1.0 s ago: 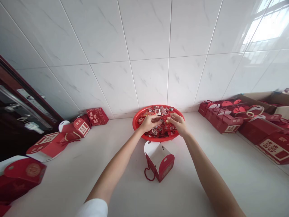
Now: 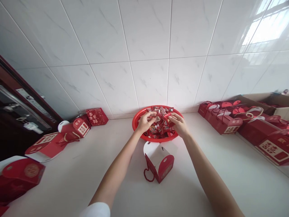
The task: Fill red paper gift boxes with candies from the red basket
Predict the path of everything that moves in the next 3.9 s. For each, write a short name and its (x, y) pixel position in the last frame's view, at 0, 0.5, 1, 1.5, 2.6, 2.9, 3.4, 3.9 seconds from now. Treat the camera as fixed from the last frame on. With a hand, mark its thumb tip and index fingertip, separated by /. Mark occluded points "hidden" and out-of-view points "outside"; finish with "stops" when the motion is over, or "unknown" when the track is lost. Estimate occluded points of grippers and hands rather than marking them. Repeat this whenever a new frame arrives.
handful of red wrapped candies: (169, 119) (175, 115) (175, 114) (175, 115) (169, 118) stops
left hand: (157, 117)/(158, 112) (159, 128)/(162, 127) (161, 137)/(157, 140) (145, 135)/(152, 132) unknown
right hand: (169, 116)/(169, 117) (175, 112)/(175, 114) (176, 113)/(177, 115) (175, 113)/(176, 115) (169, 116)/(171, 119) (169, 116)/(171, 119) (170, 116)/(171, 118) (168, 118)/(171, 119)

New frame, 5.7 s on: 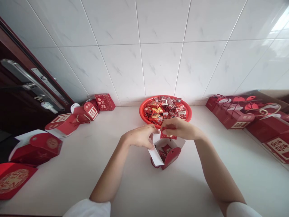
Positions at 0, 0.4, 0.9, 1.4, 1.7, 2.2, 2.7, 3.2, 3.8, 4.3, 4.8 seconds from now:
red gift box with round gold emblem and red cords: (166, 153) (164, 146) (162, 146) (162, 147) (162, 147) (160, 147) (162, 149) (163, 152) stops
handful of red wrapped candies: (168, 131) (170, 132) (162, 140) (158, 144) (157, 145) (157, 146) hidden hidden (164, 155) (164, 155) hidden
left hand: (153, 149)/(160, 137) (152, 144)/(160, 129) (150, 143)/(158, 129) (151, 144)/(158, 132) (150, 143)/(157, 134) (150, 143)/(157, 133) (151, 144)/(157, 137) (151, 146)/(159, 136) (151, 146)/(151, 139) (155, 151)/(160, 133) (161, 145)/(162, 132)
right hand: (163, 133)/(163, 135) (166, 128)/(167, 129) (165, 132)/(164, 132) (160, 148)/(158, 150) (157, 150)/(157, 150) (162, 143)/(153, 146) (160, 147)/(162, 153) (159, 152)/(159, 155) (175, 164)/(169, 165) (174, 158)/(175, 148) (172, 163)/(169, 148)

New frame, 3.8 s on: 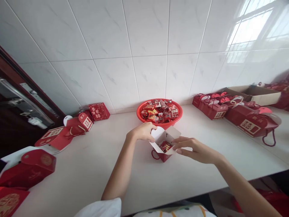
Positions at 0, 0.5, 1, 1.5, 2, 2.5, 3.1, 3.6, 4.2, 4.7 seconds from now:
red gift box with round gold emblem and red cords: (164, 146) (165, 146) (165, 146) (169, 149) (164, 144) (167, 147) (176, 146) (188, 142) (186, 143) (185, 142)
left hand: (153, 142)/(152, 136) (157, 145)/(159, 130) (162, 140)/(160, 129) (165, 143)/(166, 139) (161, 141)/(156, 130) (161, 140)/(153, 133) (164, 117)/(163, 112) (188, 127)/(180, 107) (183, 139)/(178, 134) (180, 137)/(179, 133)
right hand: (176, 150)/(171, 153) (174, 148)/(174, 140) (173, 152)/(169, 141) (169, 141)/(168, 130) (171, 141)/(173, 142) (174, 130)/(175, 132) (175, 125)/(178, 128) (180, 117)/(184, 121) (181, 131)/(185, 130) (179, 127)/(183, 128)

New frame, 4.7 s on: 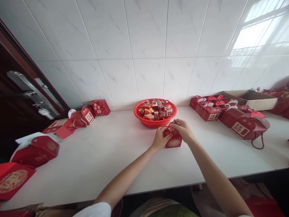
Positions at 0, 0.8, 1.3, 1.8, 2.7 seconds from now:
red gift box with round gold emblem and red cords: (173, 138) (212, 119) (212, 118) (213, 118) (211, 115)
left hand: (171, 134)/(171, 131) (170, 141)/(170, 139) (170, 142)/(171, 140) (170, 143)/(171, 141) (85, 106)/(86, 104)
right hand: (169, 124)/(173, 126) (214, 107)/(217, 108) unknown

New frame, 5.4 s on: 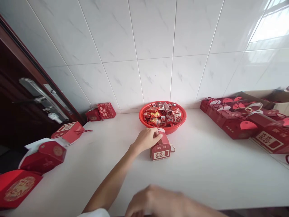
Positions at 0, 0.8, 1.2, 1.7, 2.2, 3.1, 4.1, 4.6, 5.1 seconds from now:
left hand: (159, 135)/(157, 139) (146, 140)/(157, 135) (143, 145)/(154, 138) (142, 146)/(151, 137) (147, 119)/(150, 119) (153, 116)/(154, 109) (149, 114)/(151, 112) (151, 117)/(153, 116) (148, 112)/(150, 107)

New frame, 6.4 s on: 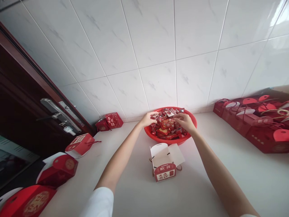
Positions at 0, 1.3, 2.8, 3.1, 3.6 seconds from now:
red and gold wrapped candies: hidden hidden (165, 115) (167, 117) (180, 115)
left hand: (156, 122)/(159, 115) (170, 135)/(174, 132) (162, 118)/(161, 113) (164, 120)/(163, 114) (154, 123)/(156, 118)
right hand: (174, 119)/(173, 119) (182, 114)/(180, 114) (170, 117)/(170, 119) (169, 117)/(172, 116) (180, 111)/(181, 112)

